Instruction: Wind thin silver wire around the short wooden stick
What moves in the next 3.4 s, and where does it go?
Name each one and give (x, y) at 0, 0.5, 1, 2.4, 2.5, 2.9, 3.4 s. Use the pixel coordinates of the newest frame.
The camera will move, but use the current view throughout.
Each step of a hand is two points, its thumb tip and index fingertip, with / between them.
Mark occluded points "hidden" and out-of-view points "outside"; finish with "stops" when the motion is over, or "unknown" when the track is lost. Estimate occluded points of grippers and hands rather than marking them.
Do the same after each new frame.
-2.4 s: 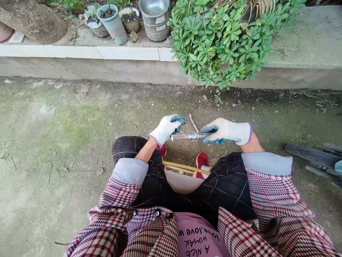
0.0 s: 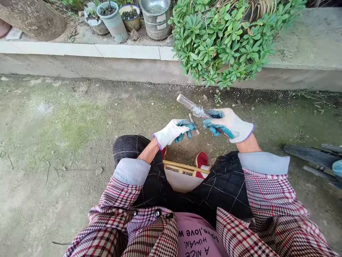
short wooden stick wrapped with silver wire: (201, 114) (224, 114) (210, 132) (190, 119) (188, 121) (187, 130) (176, 96)
left hand: (193, 127)/(196, 129) (186, 125)/(188, 127) (181, 123)/(182, 125) (168, 117)/(171, 111) (163, 114)/(165, 105) (178, 130)/(182, 122) (168, 121)/(167, 118)
right hand: (200, 123)/(205, 122) (219, 127)/(218, 123) (217, 135)/(217, 137) (189, 126)/(193, 126) (190, 128)/(193, 128) (189, 132)/(192, 134) (198, 132)/(199, 132)

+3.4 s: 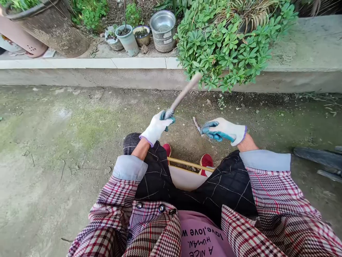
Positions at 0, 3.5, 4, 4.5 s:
short wooden stick wrapped with silver wire: (180, 98) (187, 114) (184, 128) hidden
left hand: (173, 121)/(172, 119) (177, 131)/(178, 130) (171, 136)/(172, 136) unknown
right hand: (200, 130)/(202, 131) (194, 131)/(192, 133) (197, 132)/(195, 133) (199, 135)/(198, 136)

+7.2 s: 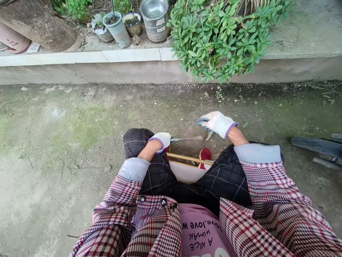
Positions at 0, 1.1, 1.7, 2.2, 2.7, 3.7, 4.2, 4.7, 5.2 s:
short wooden stick wrapped with silver wire: hidden (184, 134) (190, 132) (174, 113) (189, 147) (185, 143) (179, 116) (182, 132) (189, 137)
right hand: (201, 123)/(197, 124) (193, 129)/(193, 132) (191, 136)/(191, 135) (192, 126)/(189, 128) (196, 127)/(195, 129) (196, 131)/(195, 133) (193, 127)/(190, 128) (194, 130)/(194, 133) (194, 127)/(194, 129)

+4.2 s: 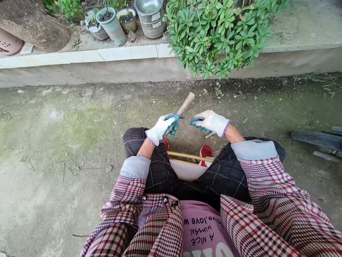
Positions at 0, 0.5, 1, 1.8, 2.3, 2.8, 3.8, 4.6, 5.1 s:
short wooden stick wrapped with silver wire: (178, 114) (182, 130) (188, 135) (187, 133) (175, 113) (188, 134) (186, 138) (182, 125) (177, 121)
left hand: (180, 116)/(183, 119) (182, 133)/(178, 135) (187, 140)/(188, 143) (187, 137)/(189, 140) (176, 115)/(176, 118) (187, 137)/(187, 140) (186, 144)/(185, 145) (186, 128)/(186, 133) (181, 124)/(179, 126)
right hand: (193, 124)/(189, 126) (194, 127)/(194, 130) (194, 125)/(194, 126) (193, 126)/(192, 127) (193, 120)/(189, 116) (194, 119)/(193, 122) (195, 127)/(192, 127) (191, 129)/(190, 132) (192, 126)/(189, 128)

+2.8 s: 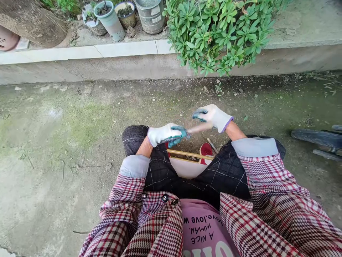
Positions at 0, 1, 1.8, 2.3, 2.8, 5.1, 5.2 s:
short wooden stick wrapped with silver wire: (188, 132) (186, 136) (182, 123) (177, 119) (185, 131) (182, 141) (178, 132)
left hand: (187, 135)/(187, 138) (186, 142)/(185, 143) (186, 126)/(186, 131) (181, 122)/(179, 123) (186, 135)/(187, 136) (185, 141)/(182, 136) (180, 134)/(176, 133)
right hand: (194, 117)/(193, 119) (195, 124)/(192, 125) (191, 127)/(190, 130) (193, 124)/(189, 126) (191, 126)/(192, 128) (195, 113)/(194, 115) (194, 114)/(193, 116)

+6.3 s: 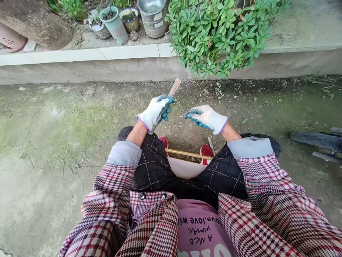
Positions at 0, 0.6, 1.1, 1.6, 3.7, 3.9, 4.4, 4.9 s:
short wooden stick wrapped with silver wire: (168, 101) (178, 123) (186, 131) (173, 114) (187, 132) (182, 129) (182, 125) (170, 109)
left hand: (174, 100)/(173, 102) (177, 127)/(175, 127) (188, 134)/(185, 136) (177, 118)/(175, 120) (189, 137)/(188, 140) (181, 134)/(179, 135) (188, 126)/(187, 131) (173, 108)/(173, 111)
right hand: (188, 117)/(185, 120) (186, 122)/(184, 125) (190, 122)/(190, 124) (188, 122)/(185, 124) (190, 124)/(191, 126) (189, 125)/(189, 128) (190, 122)/(190, 123) (189, 119)/(188, 122)

